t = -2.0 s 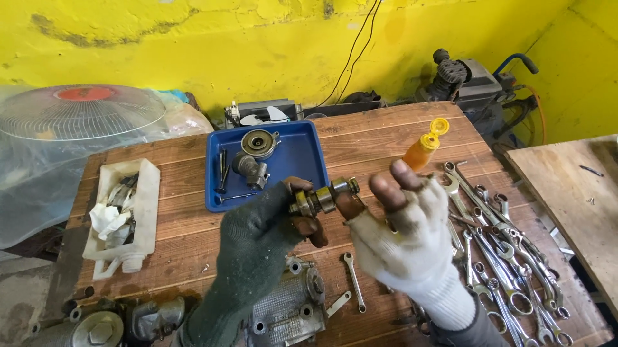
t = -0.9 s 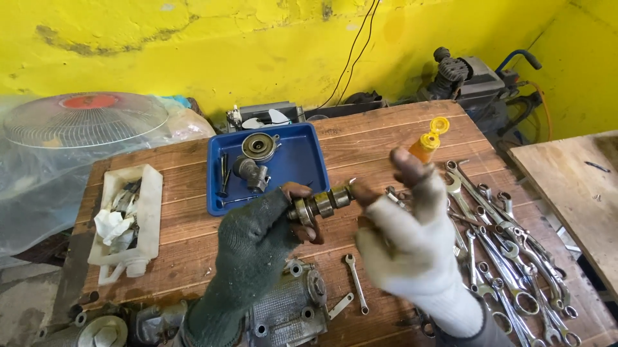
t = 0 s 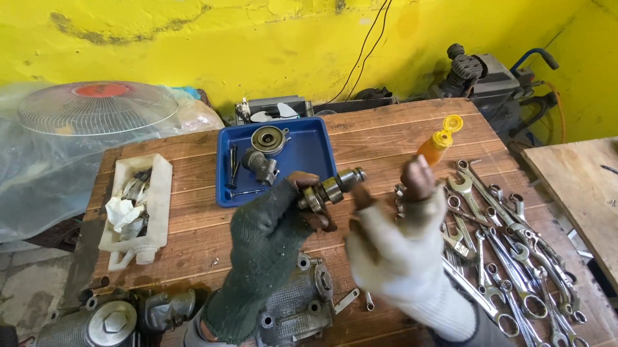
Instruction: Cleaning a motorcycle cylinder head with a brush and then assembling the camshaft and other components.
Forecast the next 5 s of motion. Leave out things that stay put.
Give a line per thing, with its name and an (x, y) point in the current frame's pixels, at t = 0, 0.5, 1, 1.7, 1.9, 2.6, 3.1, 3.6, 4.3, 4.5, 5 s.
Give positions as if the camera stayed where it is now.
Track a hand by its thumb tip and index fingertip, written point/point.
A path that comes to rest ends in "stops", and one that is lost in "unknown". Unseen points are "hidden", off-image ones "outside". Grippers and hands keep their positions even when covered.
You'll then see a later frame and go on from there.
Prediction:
steel camshaft: (331, 189) (345, 197) (330, 182) (339, 194) (336, 192) (320, 237) (351, 279) (325, 257) (313, 244) (312, 241) (324, 240)
left hand: (315, 214)/(316, 180) (334, 213)/(342, 197) (312, 187)/(327, 201) (309, 191)/(352, 200) (307, 190)/(343, 186) (311, 258)/(312, 227) (333, 315)/(326, 259) (314, 287)/(306, 239) (281, 258)/(312, 234) (284, 255)/(311, 234) (298, 256)/(312, 217)
right hand: (364, 218)/(359, 194) (370, 210)/(343, 197) (361, 199)/(350, 203) (330, 207)/(335, 205) (385, 202)/(391, 157) (354, 250)/(359, 257) (363, 293)/(339, 257) (345, 274)/(336, 276) (346, 268)/(330, 273) (354, 262)/(357, 269) (352, 246)/(359, 222)

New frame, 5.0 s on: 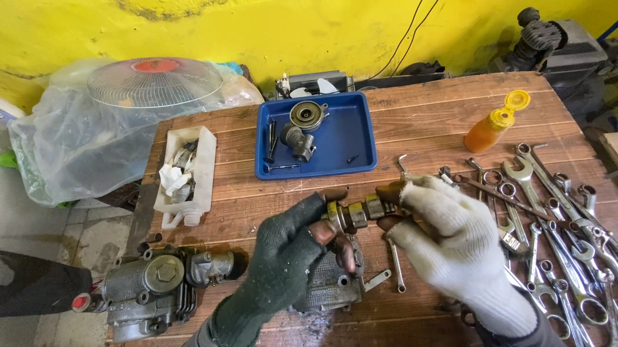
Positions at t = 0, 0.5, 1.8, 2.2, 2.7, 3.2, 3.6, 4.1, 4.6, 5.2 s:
steel camshaft: (358, 213) (349, 207) (344, 209) (354, 209) (355, 210) (352, 209) (348, 218) (343, 204) (328, 186) (334, 191)
left hand: (330, 225)/(347, 190) (315, 218)/(324, 182) (310, 217)/(316, 192) (320, 214)/(335, 194) (323, 214)/(339, 195) (326, 211)/(339, 191) (335, 226)/(346, 191) (328, 212)/(331, 173) (301, 187)/(322, 182) (298, 188)/(320, 186)
right hand: (387, 222)/(396, 198) (383, 225)/(373, 188) (529, 153)/(521, 105) (520, 142)/(525, 101) (513, 145)/(513, 105) (377, 222)/(342, 226) (385, 221)/(351, 204) (384, 227)/(356, 201) (322, 206)/(320, 210) (366, 218)/(356, 184)

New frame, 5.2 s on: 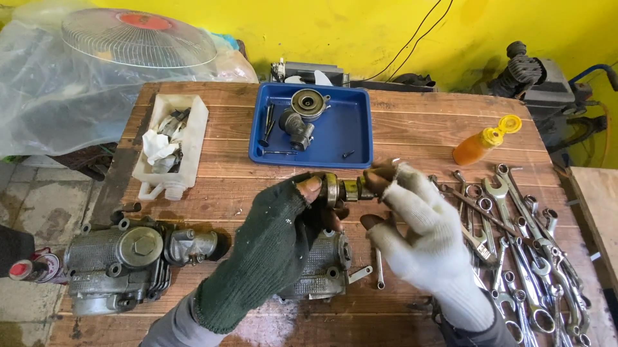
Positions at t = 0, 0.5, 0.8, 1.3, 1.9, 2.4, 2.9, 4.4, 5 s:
steel camshaft: (349, 190) (374, 208) (376, 210) (369, 198) (356, 207) (361, 270) (362, 288) (384, 284) (377, 284)
finned cylinder head with open cam bore: (317, 268) (317, 268) (317, 268) (317, 268) (317, 268) (317, 268) (317, 268) (334, 238) (324, 223)
left hand: (315, 181)/(335, 182) (347, 212)/(360, 203) (356, 224)/(362, 205) (340, 201)/(341, 216) (335, 247)/(333, 206) (359, 309)/(353, 286) (359, 323)/(357, 315) (339, 226)/(331, 198) (311, 193)/(309, 175)
right hand: (375, 220)/(372, 185) (399, 212)/(388, 180) (402, 212)/(387, 184) (363, 225)/(379, 241) (425, 252)/(429, 258) (390, 335)/(379, 283) (366, 330)/(370, 287) (384, 302)/(397, 281) (379, 309)/(387, 280)

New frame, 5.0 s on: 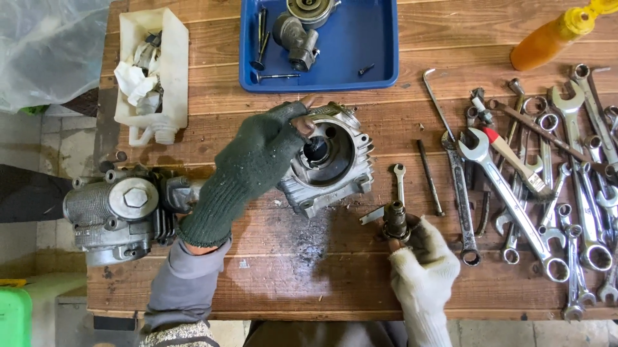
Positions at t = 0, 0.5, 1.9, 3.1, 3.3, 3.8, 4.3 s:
steel camshaft: (396, 221) (389, 222) (332, 170) (314, 163) (317, 164) hidden hidden
finned cylinder head with open cam bore: (325, 159) (321, 154) (305, 160) (293, 159) stops
left hand: (305, 121)/(308, 98) (300, 124)/(311, 102) (305, 123)/(311, 103) (308, 139)/(329, 124) (314, 145)/(321, 125) (315, 155)/(322, 132) (318, 147)/(317, 130)
right hand: (397, 247)/(407, 216) (391, 244)/(404, 218) (346, 196)/(359, 160) (330, 181)/(336, 159) (336, 185)/(334, 156) (318, 166)/(326, 150) (323, 186)/(327, 158)

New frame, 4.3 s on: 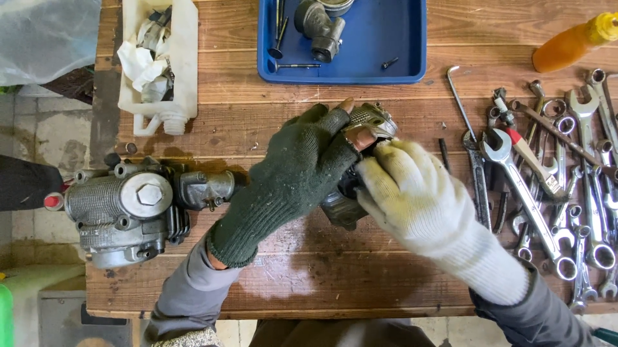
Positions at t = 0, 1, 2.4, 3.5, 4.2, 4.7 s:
steel camshaft: hidden (370, 149) (386, 140) (368, 159) (374, 156) (378, 151)
finned cylinder head with open cam bore: (351, 166) (359, 158) (378, 147) (372, 160) stops
left hand: (356, 145)/(367, 129) (361, 157)/(331, 72) (384, 172)/(379, 133) (352, 172)/(356, 151) (358, 167)/(361, 155) (361, 152)/(353, 134)
right hand: (359, 187)/(366, 157) (376, 165)/(410, 112) (376, 177)/(399, 125) (372, 182)/(399, 128) stops

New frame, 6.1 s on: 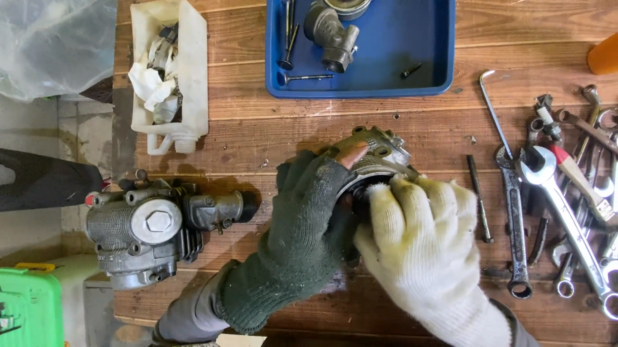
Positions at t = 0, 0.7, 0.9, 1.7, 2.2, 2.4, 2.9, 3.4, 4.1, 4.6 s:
finned cylinder head with open cam bore: (362, 188) (367, 190) (365, 190) (353, 200) (338, 210) (340, 211) (346, 210) (347, 218) (339, 229) (348, 213)
left hand: (346, 193)/(361, 148) (343, 199)/(359, 151) (344, 196)/(360, 153) (331, 195)/(334, 154) (326, 191)/(339, 154) (327, 194)/(342, 154) (328, 194)/(333, 159) (332, 196)/(345, 160) (342, 217)/(346, 169) (351, 217)/(353, 198)
right hand: (377, 205)/(379, 184) (373, 205)/(385, 190) (368, 210)/(376, 190) (363, 207)/(362, 196) (364, 214)/(382, 187) (363, 215)/(381, 193) (357, 214)/(381, 203) (377, 209)/(355, 207) (348, 223)/(366, 204) (367, 216)/(371, 194)

